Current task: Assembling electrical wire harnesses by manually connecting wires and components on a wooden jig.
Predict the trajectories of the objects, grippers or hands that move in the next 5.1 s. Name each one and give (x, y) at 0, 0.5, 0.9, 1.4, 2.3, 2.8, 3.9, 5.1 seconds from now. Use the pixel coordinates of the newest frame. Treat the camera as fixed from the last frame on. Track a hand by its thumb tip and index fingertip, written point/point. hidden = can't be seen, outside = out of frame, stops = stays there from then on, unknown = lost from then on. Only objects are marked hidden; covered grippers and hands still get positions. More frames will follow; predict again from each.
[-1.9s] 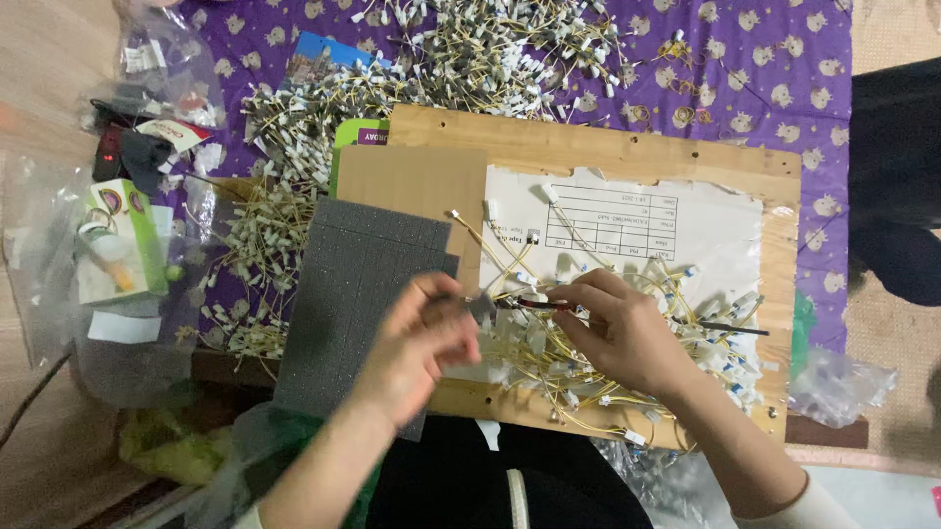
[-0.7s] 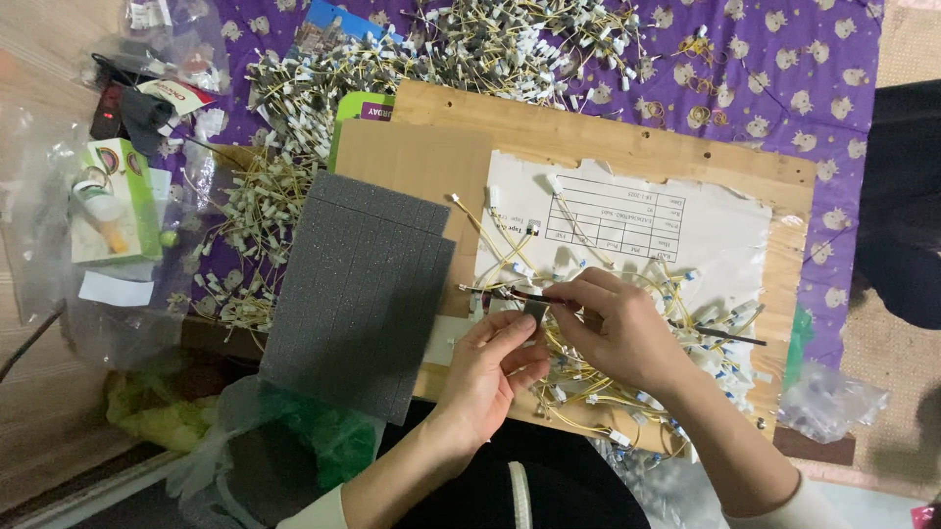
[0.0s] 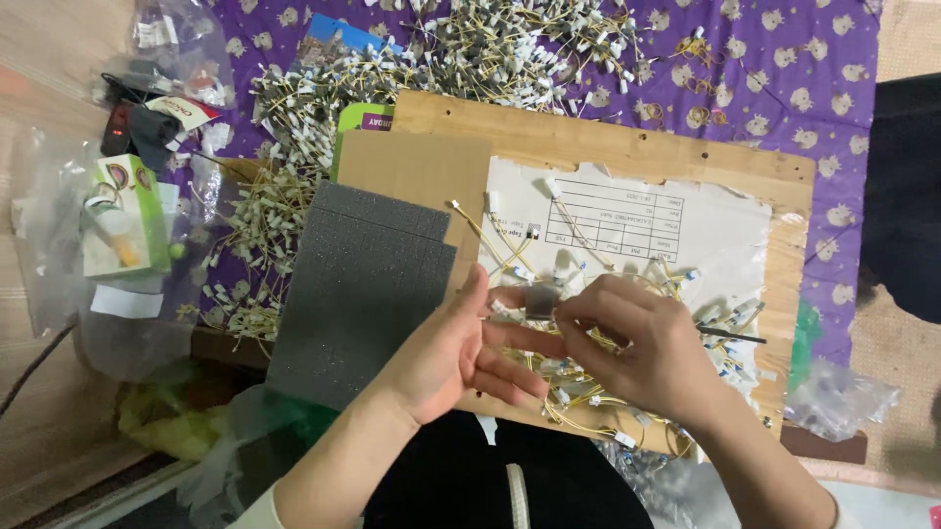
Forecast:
yellow wire with white connectors: (562, 306) (554, 315) (556, 330) (503, 183) (493, 174) stops
yellow wire with white connectors: (572, 225) (572, 225) (572, 225) (572, 225) (666, 206) (536, 296) (544, 301) (557, 311)
small gray foam strip: (540, 301) (535, 303) (540, 324) (505, 259) (463, 182) stops
small gray foam strip: hidden hidden hidden hidden hidden (449, 252) (530, 309) (540, 305)
left hand: (472, 268)/(547, 303) (502, 294)/(527, 266) (556, 345)/(557, 271) (491, 180)/(486, 168) (430, 272)/(433, 265) (447, 258)/(434, 254) (527, 320)/(522, 319) (491, 283)/(528, 257)
right hand: (557, 327)/(557, 321) (562, 329)/(556, 320) (556, 336)/(561, 347) (616, 210)/(611, 201) (644, 206)/(648, 199) (549, 297)/(539, 292) (557, 312)/(542, 296) (564, 327)/(564, 327)

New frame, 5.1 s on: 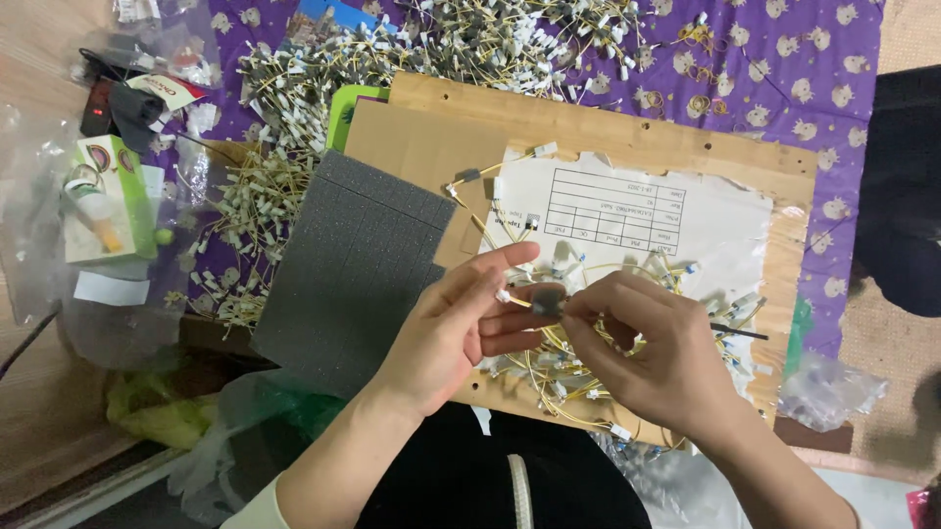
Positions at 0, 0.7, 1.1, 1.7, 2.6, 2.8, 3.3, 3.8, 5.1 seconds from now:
yellow wire with white connectors: (566, 309) (582, 209) (597, 185) stops
yellow wire with white connectors: (481, 225) (481, 225) (486, 225) (560, 211) (539, 299) (544, 299) (549, 299) (558, 308) (553, 339)
small gray foam strip: (547, 301) (554, 203) (570, 174) stops
small gray foam strip: hidden hidden hidden hidden (527, 322) (534, 310) (536, 305) (539, 304) (540, 338)
left hand: (495, 277)/(533, 250) (453, 225)/(464, 196) (428, 275)/(450, 245) (430, 285)/(436, 266) (519, 340)/(517, 331) (530, 328)/(524, 323) (534, 315)/(526, 316) (521, 315)/(556, 337) (549, 356)/(539, 287)
right hand: (570, 323)/(570, 323) (577, 211)/(576, 203) (484, 254)/(497, 244) (551, 221)/(555, 210) (556, 311)/(540, 289) (564, 315)/(543, 282) (564, 312)/(546, 291) (573, 306)/(563, 296) (564, 341)/(573, 355)

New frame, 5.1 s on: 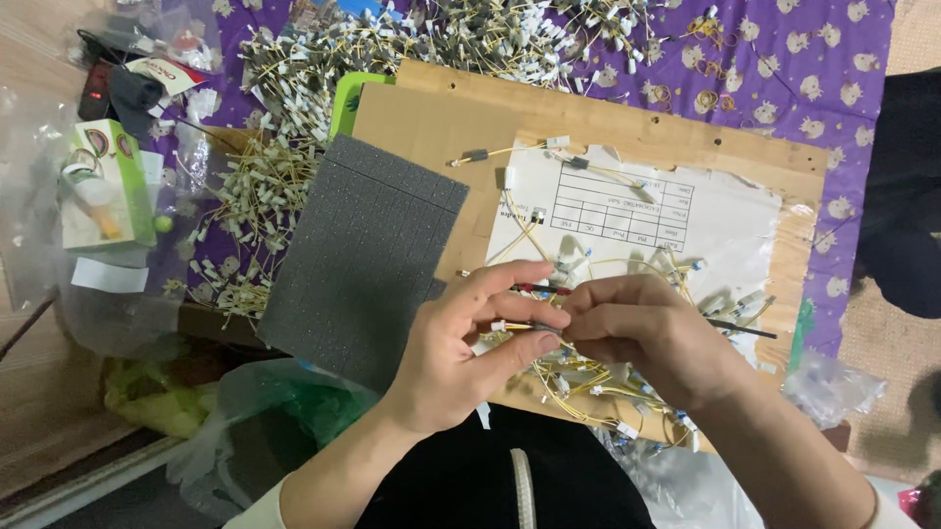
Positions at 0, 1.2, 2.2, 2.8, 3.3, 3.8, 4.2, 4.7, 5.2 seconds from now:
yellow wire with white connectors: (560, 329) (635, 210) stops
yellow wire with white connectors: (509, 245) (517, 225) (552, 294) (559, 294) (560, 295) (578, 326) (581, 337) (584, 352) (601, 236)
small gray foam strip: (545, 329) hidden (604, 211) stops
small gray foam strip: hidden hidden (520, 314) (541, 301) (543, 304) (557, 319) (561, 342) (566, 352) (580, 233)
left hand: (557, 346)/(548, 276) (420, 307)/(428, 291) (515, 330)/(511, 316) (540, 311)/(533, 308) (544, 306)/(538, 329) (482, 278)/(548, 304) (569, 362)/(553, 307) (559, 380)/(556, 284) (471, 284)/(484, 255)
right hand: (571, 332)/(580, 346) (531, 239)/(527, 236) (560, 300)/(554, 287) (565, 302)/(557, 289) (568, 301)/(561, 295) (581, 341)/(581, 351) (592, 341)/(593, 349) (590, 351)/(592, 363) (604, 240)/(606, 237)

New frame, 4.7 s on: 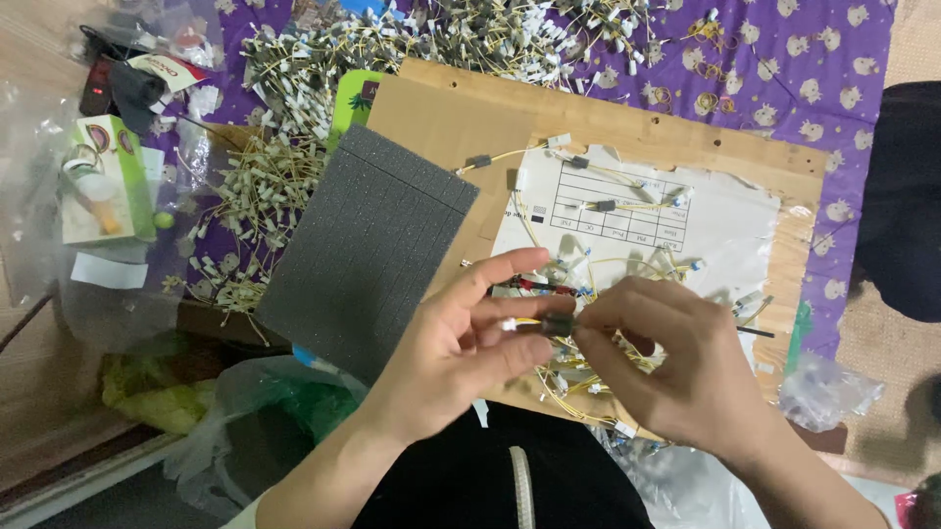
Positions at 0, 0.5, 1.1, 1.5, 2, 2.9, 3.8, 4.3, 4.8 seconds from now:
yellow wire with white connectors: (575, 323) (596, 222) (605, 212) (611, 205) (619, 196) stops
yellow wire with white connectors: hidden hidden (503, 268) (569, 203) (540, 278) (550, 279) stops
small gray foam strip: (557, 325) (575, 219) (578, 211) (581, 205) (585, 195) stops
small gray foam strip: hidden hidden hidden hidden (453, 292) (514, 304) (536, 298) (536, 295) (536, 289)
left hand: (550, 353)/(549, 262) (467, 268)/(480, 238) (396, 325)/(419, 302) (397, 324)/(396, 320) (447, 310)/(425, 278) (500, 319)/(500, 307) (532, 311)/(523, 305) (532, 308)/(522, 306) (545, 286)/(527, 294)
right hand: (581, 328)/(583, 340) (599, 227)/(601, 225) (516, 261)/(518, 254) (561, 221)/(550, 195) (540, 294)/(536, 273) (529, 280)/(527, 266) (562, 291)/(546, 268) stops

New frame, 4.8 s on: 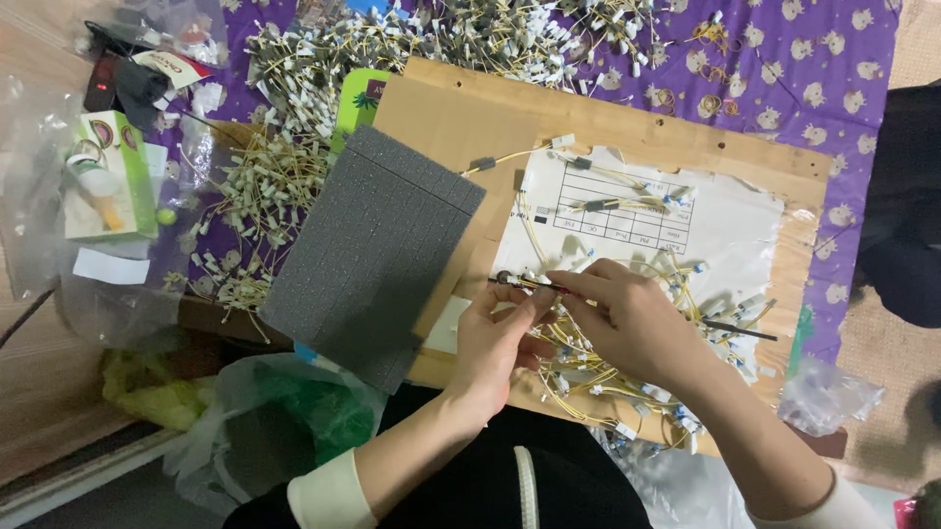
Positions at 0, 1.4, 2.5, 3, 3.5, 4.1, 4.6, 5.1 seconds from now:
yellow wire with white connectors: (560, 289) (585, 306) (628, 205) stops
yellow wire with white connectors: (525, 220) (525, 220) (522, 209) (580, 200) (553, 281) (561, 287) (562, 284) (582, 299)
small gray foam strip: (543, 295) (564, 303) (594, 210) stops
small gray foam strip: hidden hidden hidden hidden (467, 204) (548, 297) (543, 290) (557, 289)
left hand: (552, 293)/(533, 300) (536, 314)/(549, 238) (445, 214)/(469, 194) (445, 217)/(444, 188) (460, 223)/(451, 210) (548, 311)/(543, 309) (548, 289)/(540, 304) (524, 267)/(569, 281)
right hand: (571, 298)/(554, 278) (593, 318)/(587, 331) (554, 225)/(531, 227) (563, 209)/(545, 183) (562, 289)/(551, 286) (577, 307)/(558, 285) (574, 306)/(557, 283) (590, 317)/(582, 304)

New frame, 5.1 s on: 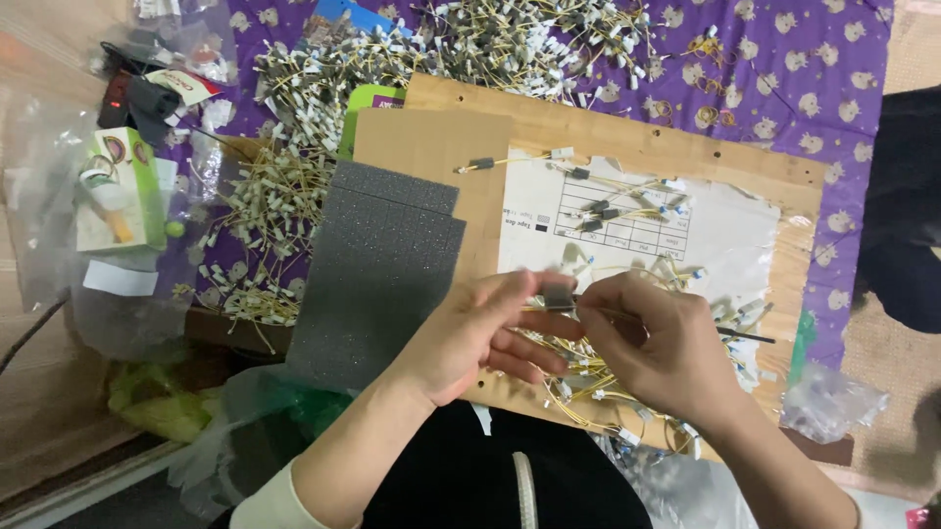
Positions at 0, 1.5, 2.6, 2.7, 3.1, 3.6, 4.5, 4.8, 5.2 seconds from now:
yellow wire with white connectors: (582, 306) (569, 327) (598, 216) stops
yellow wire with white connectors: hidden hidden (595, 293) (610, 287) (644, 275) (560, 293) (562, 300) stops
small gray foam strip: (557, 295) (550, 325) (567, 207) stops
small gray foam strip: hidden hidden hidden hidden (442, 242) (463, 259) (543, 313) (547, 308) (551, 304)
left hand: (524, 274)/(570, 287) (554, 344)/(558, 255) (440, 255)/(454, 234) (441, 254)/(447, 238) (455, 259)/(437, 227) (453, 262)/(457, 248) (535, 329)/(528, 322) (540, 318)/(534, 321) (540, 321)/(555, 344)
right hand: (591, 323)/(583, 311) (575, 326)/(567, 333) (592, 294)/(601, 301) (601, 274)/(606, 280) (646, 294)/(643, 279) (570, 299)/(559, 285) (567, 314)/(555, 289) (574, 311)/(555, 290) (572, 305)/(568, 306)

